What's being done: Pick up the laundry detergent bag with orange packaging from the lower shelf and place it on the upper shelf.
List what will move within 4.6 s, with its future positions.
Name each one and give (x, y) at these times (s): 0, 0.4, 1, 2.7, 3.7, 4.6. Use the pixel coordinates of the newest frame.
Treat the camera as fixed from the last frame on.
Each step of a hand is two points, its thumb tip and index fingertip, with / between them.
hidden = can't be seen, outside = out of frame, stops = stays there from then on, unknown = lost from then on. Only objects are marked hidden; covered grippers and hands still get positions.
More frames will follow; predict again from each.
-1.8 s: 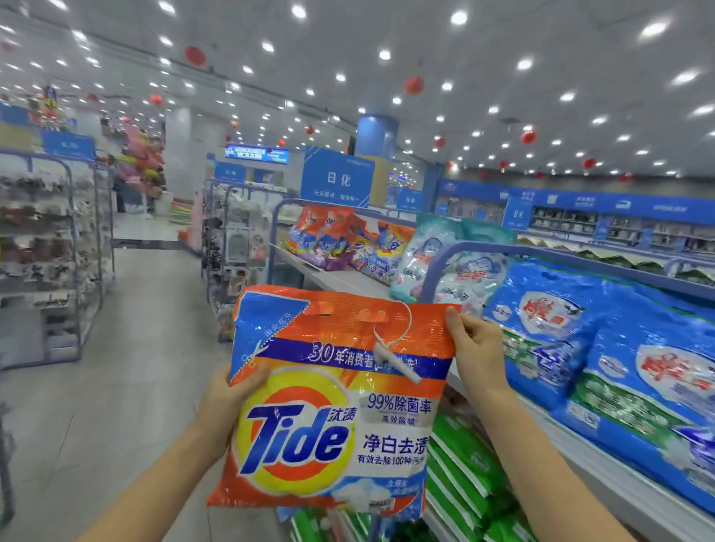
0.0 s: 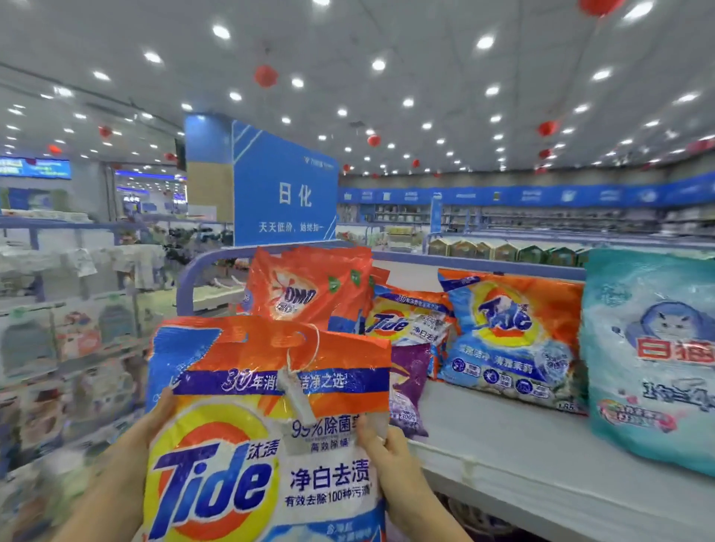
large orange Tide detergent bag: (268, 441) (312, 377) (472, 315) (554, 338) (477, 319) (472, 345)
right hand: (353, 420)/(350, 430) (448, 368)/(434, 382) (622, 321)/(586, 337) outside/(710, 399) (632, 334)/(607, 362) (593, 345)/(597, 352)

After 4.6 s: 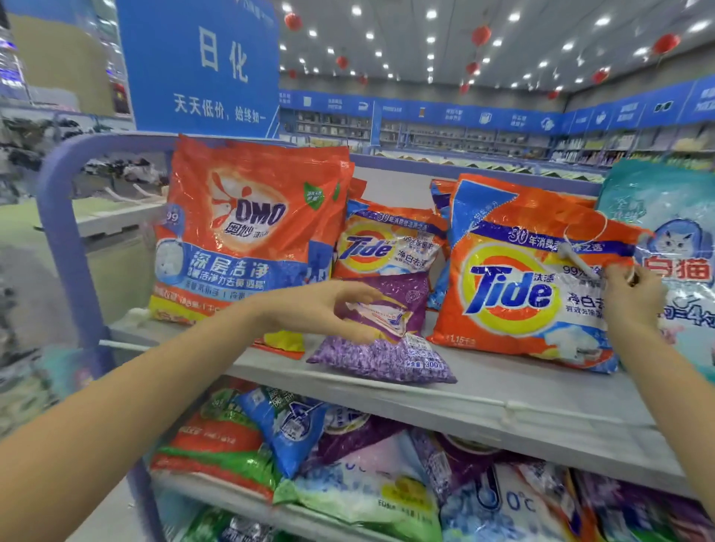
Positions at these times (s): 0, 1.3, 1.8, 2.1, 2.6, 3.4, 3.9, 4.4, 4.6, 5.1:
purple lavender detergent bag: (385, 330) (418, 281) (438, 290) (480, 279) (543, 286) (678, 279) outside hidden hidden hidden
left hand: (379, 342)/(388, 299) (390, 357)/(364, 242) (408, 331)/(409, 306) (445, 305)/(441, 278) (520, 340)/(489, 283) (624, 371)/(624, 325) outside unknown
right hand: (613, 267)/(610, 273) (473, 247)/(460, 248) (515, 233)/(507, 234) (559, 193)/(565, 184) (572, 168)/(557, 197) outside unknown

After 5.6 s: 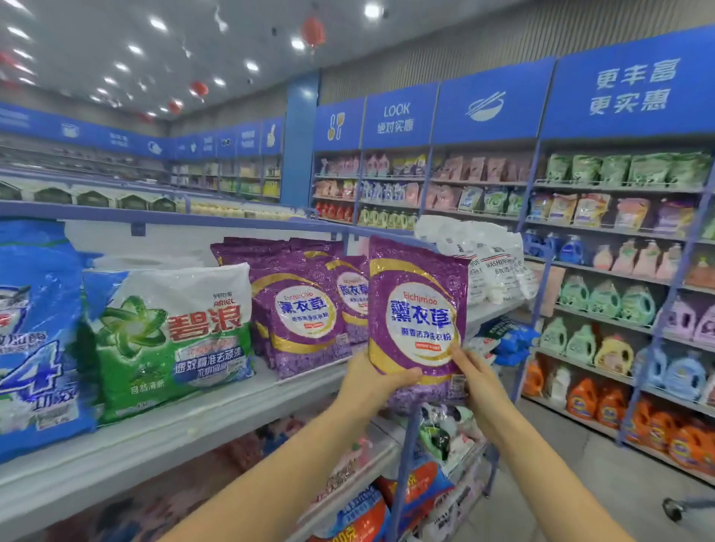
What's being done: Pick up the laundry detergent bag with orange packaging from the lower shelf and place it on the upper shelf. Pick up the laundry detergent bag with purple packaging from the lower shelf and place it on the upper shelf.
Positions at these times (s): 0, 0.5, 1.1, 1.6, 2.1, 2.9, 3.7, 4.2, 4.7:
purple lavender detergent bag: (417, 321) (386, 274) (378, 297) (374, 298) (380, 290) stops
small orange Tide detergent bag: hidden hidden (443, 351) (443, 351) (443, 351) (443, 351) (440, 349) (486, 360) (512, 351)
left hand: (421, 371)/(405, 346) (392, 317)/(381, 296) (373, 327)/(359, 304) (372, 327)/(355, 306) (405, 334)/(397, 311) (456, 325)/(431, 303) (436, 338)/(436, 305) (480, 369)/(466, 343) (519, 366)/(487, 365)
right hand: (446, 340)/(441, 346) (409, 286)/(405, 282) (395, 309)/(390, 303) (395, 310)/(401, 295) (432, 342)/(427, 330) (459, 361)/(456, 369) (439, 345)/(439, 343) (503, 349)/(482, 355) (521, 335)/(511, 340)

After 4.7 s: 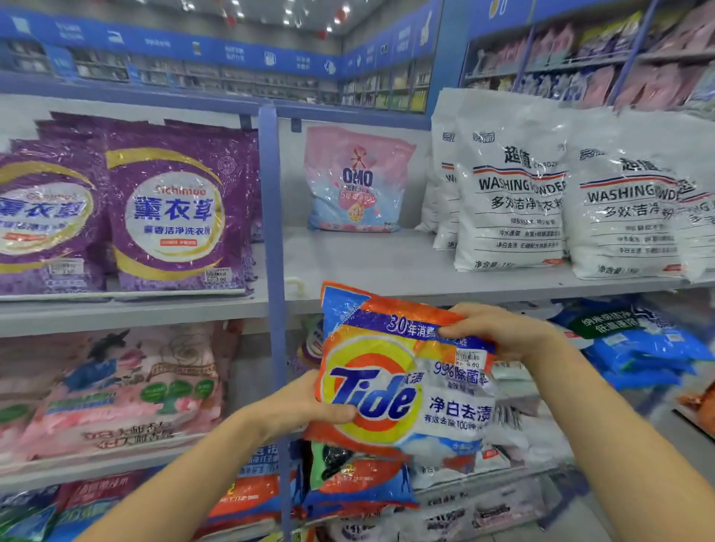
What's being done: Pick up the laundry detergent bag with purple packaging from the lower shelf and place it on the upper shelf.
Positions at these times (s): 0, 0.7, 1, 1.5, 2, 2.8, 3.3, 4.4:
small orange Tide detergent bag: (402, 378) (236, 319) outside hidden hidden hidden hidden outside
left hand: (362, 418)/(372, 382) (164, 384)/(199, 339) outside unknown
right hand: (432, 351)/(424, 353) (301, 222)/(304, 236) (112, 172)/(109, 179) outside unknown

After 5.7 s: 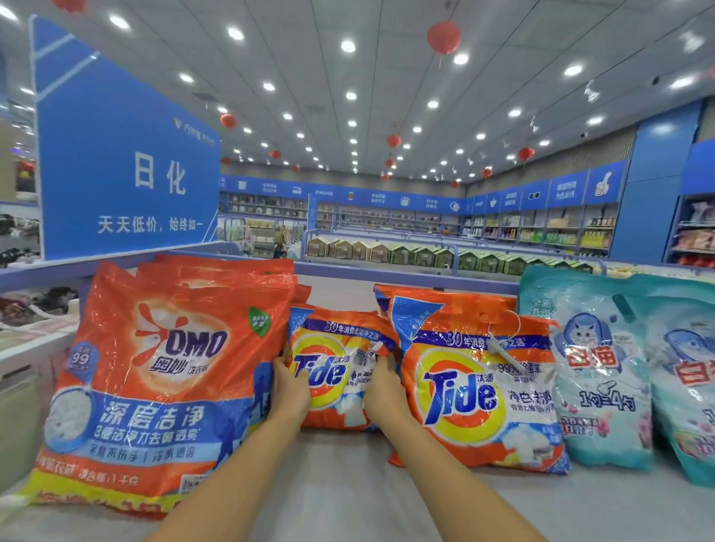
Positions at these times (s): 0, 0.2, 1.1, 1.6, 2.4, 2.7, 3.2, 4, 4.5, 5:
small orange Tide detergent bag: (338, 369) (340, 369) (335, 370) (323, 374) hidden hidden hidden hidden hidden hidden
left hand: (301, 370)/(288, 357) (304, 372)/(284, 357) (334, 397)/(321, 350) (379, 396)/(368, 338) outside unknown
right hand: (378, 388)/(381, 349) (373, 388)/(383, 354) (335, 451)/(362, 394) (381, 446)/(390, 392) unknown

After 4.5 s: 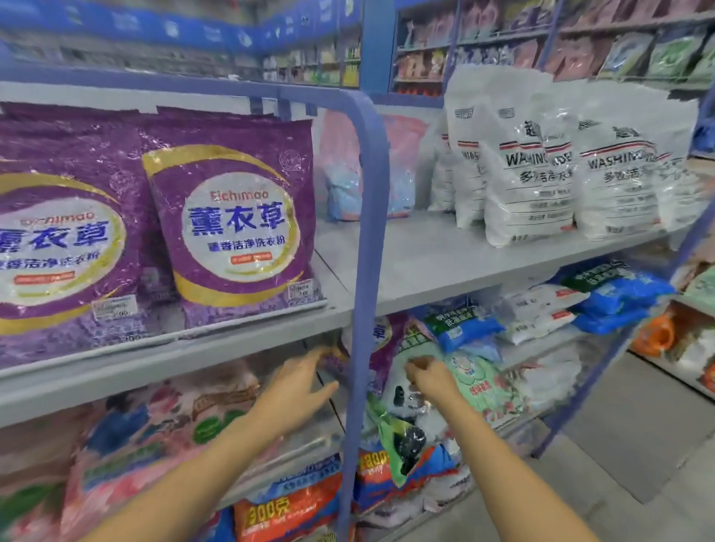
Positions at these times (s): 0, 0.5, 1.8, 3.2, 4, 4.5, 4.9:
purple lavender detergent bag: (380, 341) (371, 346) (439, 373) outside (12, 220) outside outside
left hand: (341, 375)/(333, 338) (332, 362)/(311, 354) (390, 388)/(382, 397) outside (32, 300)/(22, 261) (24, 338)/outside outside
right hand: (403, 366)/(407, 366) (372, 344)/(385, 349) (483, 342)/(400, 325) (21, 311)/(76, 234) (72, 303)/(143, 242) (66, 320)/(133, 268) (85, 298)/(134, 239)

